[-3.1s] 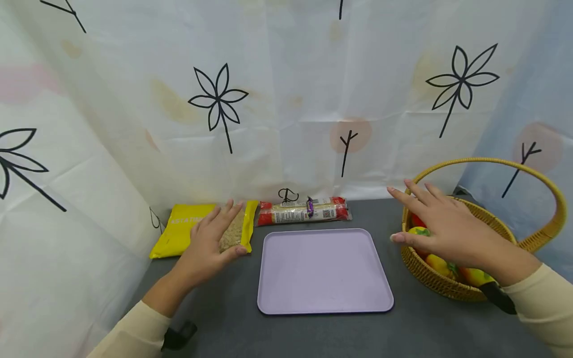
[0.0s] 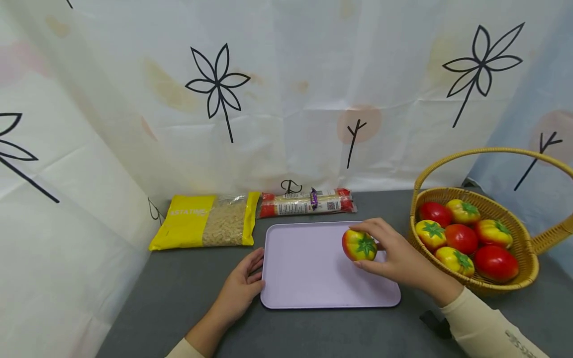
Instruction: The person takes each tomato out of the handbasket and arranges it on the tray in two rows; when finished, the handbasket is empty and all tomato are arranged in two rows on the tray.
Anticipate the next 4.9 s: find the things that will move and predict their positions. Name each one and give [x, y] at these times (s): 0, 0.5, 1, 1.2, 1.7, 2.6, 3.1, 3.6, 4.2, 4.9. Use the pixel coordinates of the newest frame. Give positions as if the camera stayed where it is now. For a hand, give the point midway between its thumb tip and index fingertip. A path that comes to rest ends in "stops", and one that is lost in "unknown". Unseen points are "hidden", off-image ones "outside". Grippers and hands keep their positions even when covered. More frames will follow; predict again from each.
yellow-red tomato: [360, 245] [331, 235] [303, 233] [294, 231] [281, 228] stops
right hand: [351, 247] [322, 239] [295, 235] [287, 233] [274, 230] [275, 227] [294, 225] [336, 228] [401, 209] [444, 201]

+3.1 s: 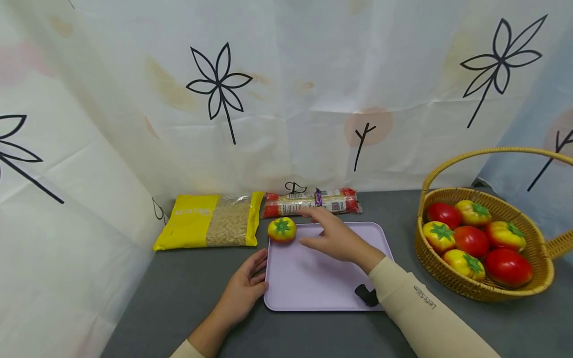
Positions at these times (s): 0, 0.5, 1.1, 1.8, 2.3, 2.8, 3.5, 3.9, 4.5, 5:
yellow-red tomato: [438, 236] [438, 236] [438, 236] [438, 236] [438, 236] [440, 236] [442, 226] [439, 220] [410, 223] [370, 231]
right hand: [297, 227] [340, 231] [408, 212] [454, 203] [442, 215] [431, 234] [431, 223] [430, 218] [407, 222] [366, 231]

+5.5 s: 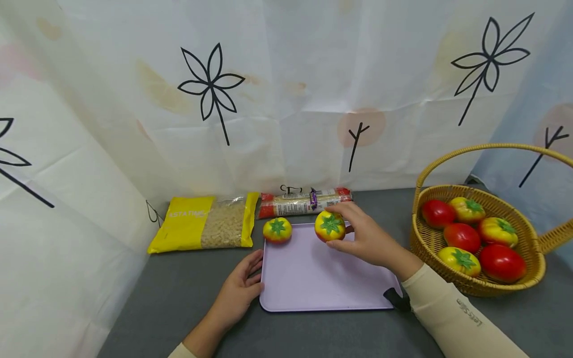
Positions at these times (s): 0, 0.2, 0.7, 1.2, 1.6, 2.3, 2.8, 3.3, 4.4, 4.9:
yellow-red tomato: [330, 227] [323, 227] [311, 223] [307, 227] stops
right hand: [325, 227] [318, 227] [306, 224] [301, 226] [301, 228] [302, 227] [315, 224] [339, 236] [424, 210] [443, 214]

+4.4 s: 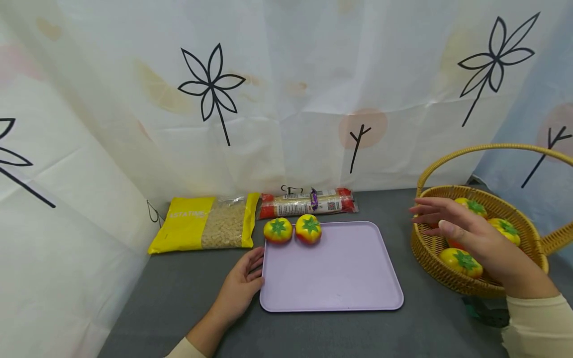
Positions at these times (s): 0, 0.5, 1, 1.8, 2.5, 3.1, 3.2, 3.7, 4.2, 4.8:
yellow-red tomato: [460, 264] [460, 264] [460, 264] [450, 252] [437, 231] [409, 227] [403, 228] [372, 237] [352, 233] [341, 222]
right hand: [425, 212] [444, 216] [448, 225] [441, 240] [435, 222] [408, 223] [402, 225] [370, 236] [349, 233] [335, 222]

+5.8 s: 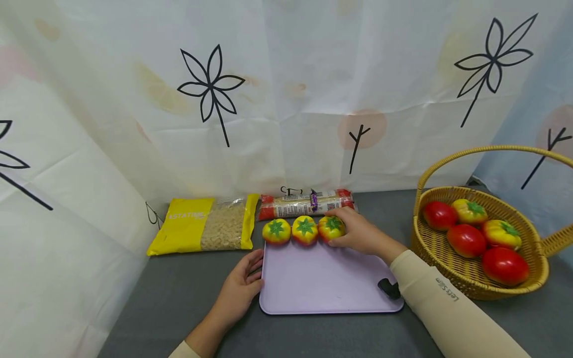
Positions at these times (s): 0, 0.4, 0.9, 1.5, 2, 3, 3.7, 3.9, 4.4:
right hand: [326, 228] [325, 228] [327, 228] [339, 221] [360, 214] [443, 202] [473, 202] [472, 203] [460, 214]

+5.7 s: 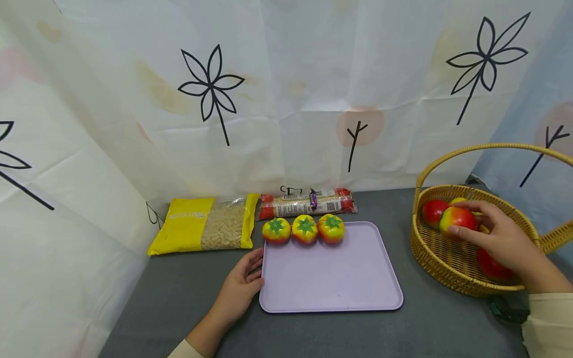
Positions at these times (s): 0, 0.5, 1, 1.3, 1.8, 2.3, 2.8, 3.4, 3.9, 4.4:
yellow-red tomato: [458, 223] [457, 216] [433, 219] [417, 224] [395, 233] [374, 238] [367, 233] [362, 232] [361, 228] [358, 228]
right hand: [454, 216] [454, 209] [434, 217] [415, 221] [390, 235] [370, 237] [365, 234] [360, 232] stops

